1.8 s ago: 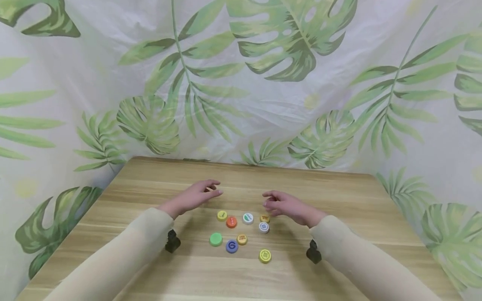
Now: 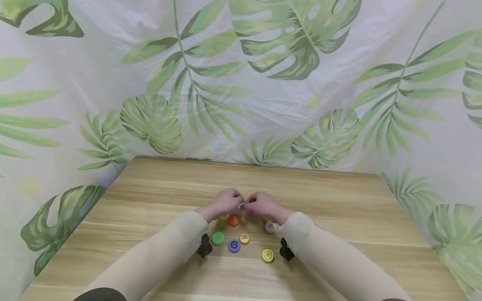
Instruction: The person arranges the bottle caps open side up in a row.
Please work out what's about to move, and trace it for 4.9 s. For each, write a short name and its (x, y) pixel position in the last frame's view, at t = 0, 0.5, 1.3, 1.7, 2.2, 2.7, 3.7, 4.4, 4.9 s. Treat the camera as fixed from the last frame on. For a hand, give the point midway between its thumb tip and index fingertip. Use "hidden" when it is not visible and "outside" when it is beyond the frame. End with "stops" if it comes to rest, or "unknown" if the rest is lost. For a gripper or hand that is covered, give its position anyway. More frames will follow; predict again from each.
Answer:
white bottle cap with green logo: (242, 206) (231, 191) (220, 194) stops
yellow bottle cap: (224, 217) (224, 217) (224, 217) (224, 217) (224, 217) (224, 213) (226, 204) (229, 192) (233, 195)
left hand: (233, 201) (219, 186) (210, 191) (208, 195) (206, 197) (213, 216) (216, 202) (218, 185) (222, 187)
right hand: (235, 207) (225, 190) (215, 195) (214, 198) (218, 201) (221, 213) (219, 205) (225, 188) (229, 192)

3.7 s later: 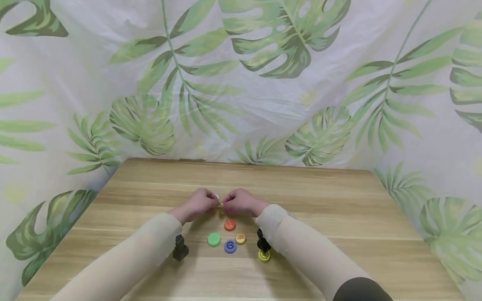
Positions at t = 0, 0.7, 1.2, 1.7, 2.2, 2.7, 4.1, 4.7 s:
yellow bottle cap: (221, 205) (224, 192) (228, 195) (229, 197) (226, 198) stops
left hand: (210, 203) (213, 186) (217, 187) (217, 191) (207, 184) (203, 187) (245, 215) (244, 211)
right hand: (214, 206) (220, 189) (223, 192) (224, 195) (222, 197) (219, 198) (260, 211) (250, 212)

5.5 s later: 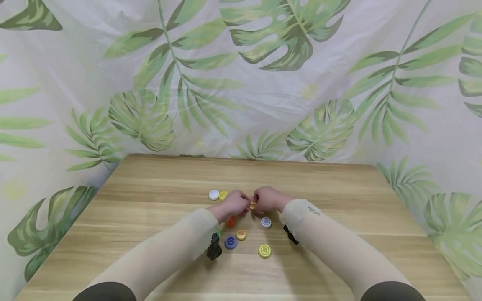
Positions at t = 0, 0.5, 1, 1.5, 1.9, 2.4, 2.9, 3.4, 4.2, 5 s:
small golden-orange bottle cap: (253, 206) (246, 193) (241, 185) (239, 191) (242, 197) (242, 197) (236, 197) stops
left hand: (241, 203) (234, 190) (229, 180) (226, 184) (232, 190) (232, 187) (214, 177) (210, 186) (217, 214) (219, 210)
right hand: (247, 206) (240, 193) (236, 181) (234, 188) (236, 192) (236, 194) (231, 193) (229, 193) (228, 217) (224, 218)

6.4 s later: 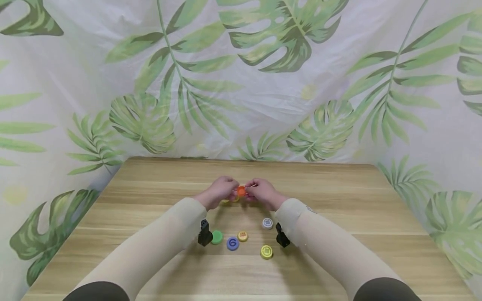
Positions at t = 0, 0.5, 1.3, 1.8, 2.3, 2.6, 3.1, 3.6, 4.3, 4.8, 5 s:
white bottle cap with gray print: (267, 223) (267, 223) (267, 223) (267, 223) (267, 223) (267, 223) (267, 222) (267, 222) (265, 206) (260, 191) (258, 186)
left hand: (230, 185) (239, 191) (229, 185) (231, 187) (250, 217) (253, 223) (252, 224) (255, 222) (254, 209) (249, 189) (244, 183)
right hand: (237, 189) (243, 194) (239, 194) (239, 196) (264, 212) (266, 223) (260, 225) (261, 225) (258, 210) (251, 192) (249, 187)

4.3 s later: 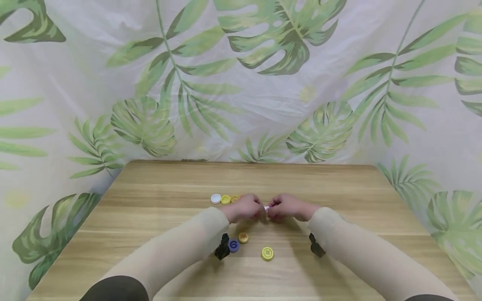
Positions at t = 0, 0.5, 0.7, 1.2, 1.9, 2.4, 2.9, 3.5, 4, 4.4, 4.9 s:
white bottle cap with gray print: (266, 208) (261, 193) (258, 188) (255, 181) (258, 192) (261, 201) (257, 200) stops
left hand: (254, 211) (249, 191) (245, 185) (242, 180) (247, 189) (252, 197) (238, 188) (235, 194) (232, 205) (232, 226) (234, 221)
right hand: (258, 212) (252, 194) (249, 189) (248, 184) (252, 188) (254, 197) (251, 197) (250, 196) (250, 200) (243, 222) (239, 230)

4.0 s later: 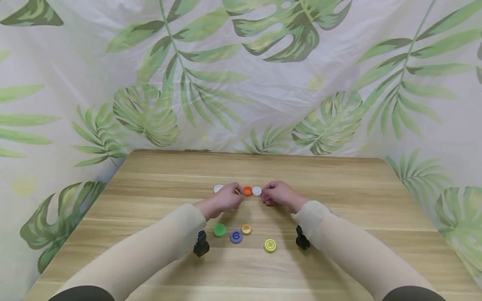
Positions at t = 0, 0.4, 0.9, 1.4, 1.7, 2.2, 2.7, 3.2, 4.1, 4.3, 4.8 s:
orange bottle cap with red print: (246, 228) (246, 228) (246, 220) (248, 209) (251, 199) (253, 188) (259, 185) (268, 187) (272, 191) (271, 192) (267, 191)
left hand: (235, 196) (234, 217) (237, 213) (237, 204) (241, 194) (244, 184) (249, 179) (258, 179) (258, 182) (247, 180) (230, 192)
right hand: (253, 192) (246, 214) (241, 222) (242, 211) (245, 200) (248, 189) (253, 181) (262, 184) (266, 188) stops

